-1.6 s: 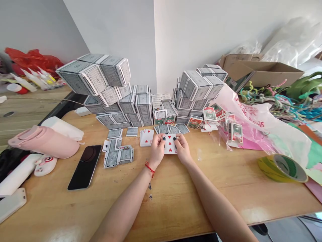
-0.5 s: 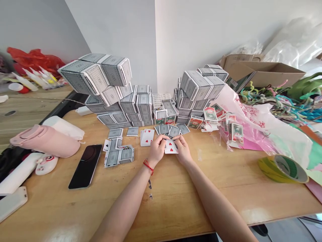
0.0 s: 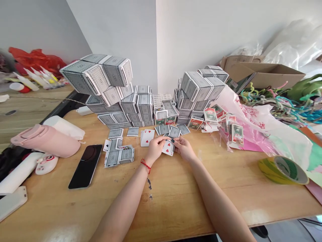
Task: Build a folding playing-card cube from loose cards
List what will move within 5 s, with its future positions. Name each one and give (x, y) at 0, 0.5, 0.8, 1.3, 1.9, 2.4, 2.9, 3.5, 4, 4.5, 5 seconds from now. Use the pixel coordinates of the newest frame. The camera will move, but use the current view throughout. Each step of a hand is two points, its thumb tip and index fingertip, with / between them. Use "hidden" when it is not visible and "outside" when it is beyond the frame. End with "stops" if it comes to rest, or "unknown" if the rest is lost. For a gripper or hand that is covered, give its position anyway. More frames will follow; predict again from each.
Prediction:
left hand: (165, 142)/(170, 140) (166, 138)/(167, 138) (167, 140)/(168, 140) (168, 140)/(168, 141) (168, 142)/(168, 147) (169, 140)/(166, 138) (169, 141)/(168, 139) (167, 139)/(169, 141) (165, 141)/(167, 134) (163, 139)/(166, 136) (162, 140)/(166, 139)
right hand: (173, 140)/(174, 141) (170, 142)/(172, 142) (169, 145)/(170, 143) (170, 145)/(172, 145) (168, 148)/(173, 149) (174, 139)/(176, 142) (174, 139)/(173, 135) (170, 142)/(172, 145) (175, 138)/(176, 141) (173, 140)/(173, 139) (172, 142)/(172, 141)

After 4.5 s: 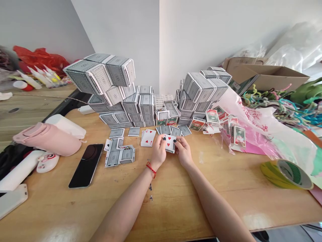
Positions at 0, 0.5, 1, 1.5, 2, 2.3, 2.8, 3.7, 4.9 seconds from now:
left hand: (165, 140)/(167, 137) (163, 141)/(168, 140) (163, 138)/(166, 144) (160, 135)/(165, 138) (168, 141)/(167, 143) (168, 142)/(167, 145) (167, 141)/(167, 144) (165, 136)/(171, 137) (168, 140)/(166, 135)
right hand: (175, 141)/(174, 140) (173, 144)/(173, 142) (173, 142)/(172, 144) (170, 144)/(169, 146) (168, 145)/(164, 146) (167, 147)/(163, 147) (167, 147)/(163, 149) (170, 143)/(169, 149) (176, 139)/(173, 141)

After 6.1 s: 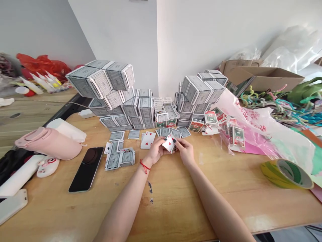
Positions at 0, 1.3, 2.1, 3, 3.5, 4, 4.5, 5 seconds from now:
folded hearts playing-card piece: (169, 144) (172, 141) (173, 141) (173, 140) (171, 140) (172, 141) (175, 143) (178, 142)
left hand: (166, 140)/(167, 140) (173, 148)/(172, 145) (174, 149)/(174, 152) (172, 150)/(172, 152) (172, 148)/(171, 148) (170, 148)/(169, 152) (172, 150)/(171, 154) (167, 139)/(167, 137)
right hand: (176, 142)/(173, 140) (178, 140)/(179, 141) (180, 141)/(177, 132) (177, 142)/(175, 132) (173, 144)/(171, 135) (174, 142)/(173, 133) (175, 143)/(175, 132) (174, 144)/(179, 131)

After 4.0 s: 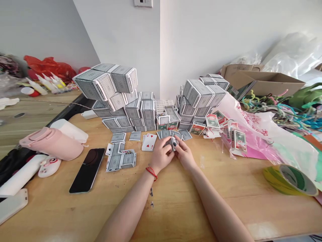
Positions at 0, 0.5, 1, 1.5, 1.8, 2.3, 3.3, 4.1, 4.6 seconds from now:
folded hearts playing-card piece: (173, 143) (176, 146) (180, 145) (174, 143) (172, 143) (174, 144) (172, 145) stops
left hand: (172, 151)/(171, 155) (173, 153)/(172, 157) (168, 141)/(169, 139) (170, 146)/(173, 142) (172, 149)/(173, 140) (175, 154)/(174, 140) (169, 150)/(171, 138) stops
right hand: (176, 145)/(175, 136) (176, 146)/(176, 135) (175, 147)/(180, 134) (172, 150)/(177, 136) (176, 146)/(179, 136) (179, 147)/(177, 136) (176, 146)/(172, 142) (176, 147)/(173, 146) (175, 150)/(171, 143)

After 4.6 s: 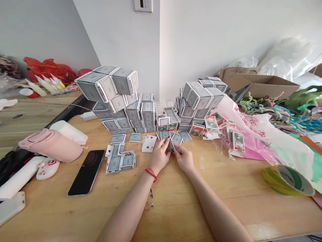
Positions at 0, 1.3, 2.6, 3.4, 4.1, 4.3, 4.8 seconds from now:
folded hearts playing-card piece: (171, 147) (167, 146) (164, 145) (169, 152) stops
flat red-hearts playing card: (149, 144) (149, 144) (149, 144) (152, 139) (158, 138) stops
left hand: (168, 151)/(171, 138) (172, 146)/(169, 153) (162, 140)/(164, 143) (156, 143)/(153, 134) (160, 143)/(158, 134) stops
right hand: (175, 151)/(171, 145) (176, 145)/(174, 154) (177, 144)/(177, 145) (174, 146)/(173, 141) (179, 142)/(182, 134) (176, 142)/(180, 134) (178, 140)/(181, 136)

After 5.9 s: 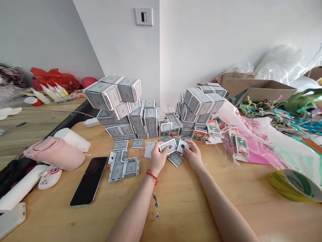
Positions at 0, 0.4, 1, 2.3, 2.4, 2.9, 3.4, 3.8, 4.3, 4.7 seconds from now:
folded hearts playing-card piece: (176, 159) (176, 159) (176, 159) (176, 159) (176, 159) (176, 159) (176, 158) (176, 153) stops
flat red-hearts playing card: (168, 147) (169, 146) (171, 148) (173, 155) (174, 155) (177, 156) (192, 149) (193, 149) stops
folded gray-backed card square: (183, 147) (182, 147) (182, 148) (177, 155) (177, 155) (175, 156) (183, 148) (185, 147) stops
left hand: (170, 147)/(166, 146) (169, 146)/(164, 142) (172, 148)/(169, 144) (174, 151)/(174, 149) (173, 151)/(174, 149) (171, 149)/(172, 147) (182, 163)/(178, 148) (178, 158)/(176, 144) (176, 158)/(176, 144) (175, 157)/(177, 145)
right hand: (184, 146)/(185, 142) (183, 147)/(184, 142) (184, 147)/(183, 143) (180, 152)/(179, 149) (181, 152)/(180, 149) (179, 152)/(178, 149) (191, 147)/(196, 142) (196, 146)/(197, 143) (200, 147)/(197, 143) (200, 146)/(198, 144)

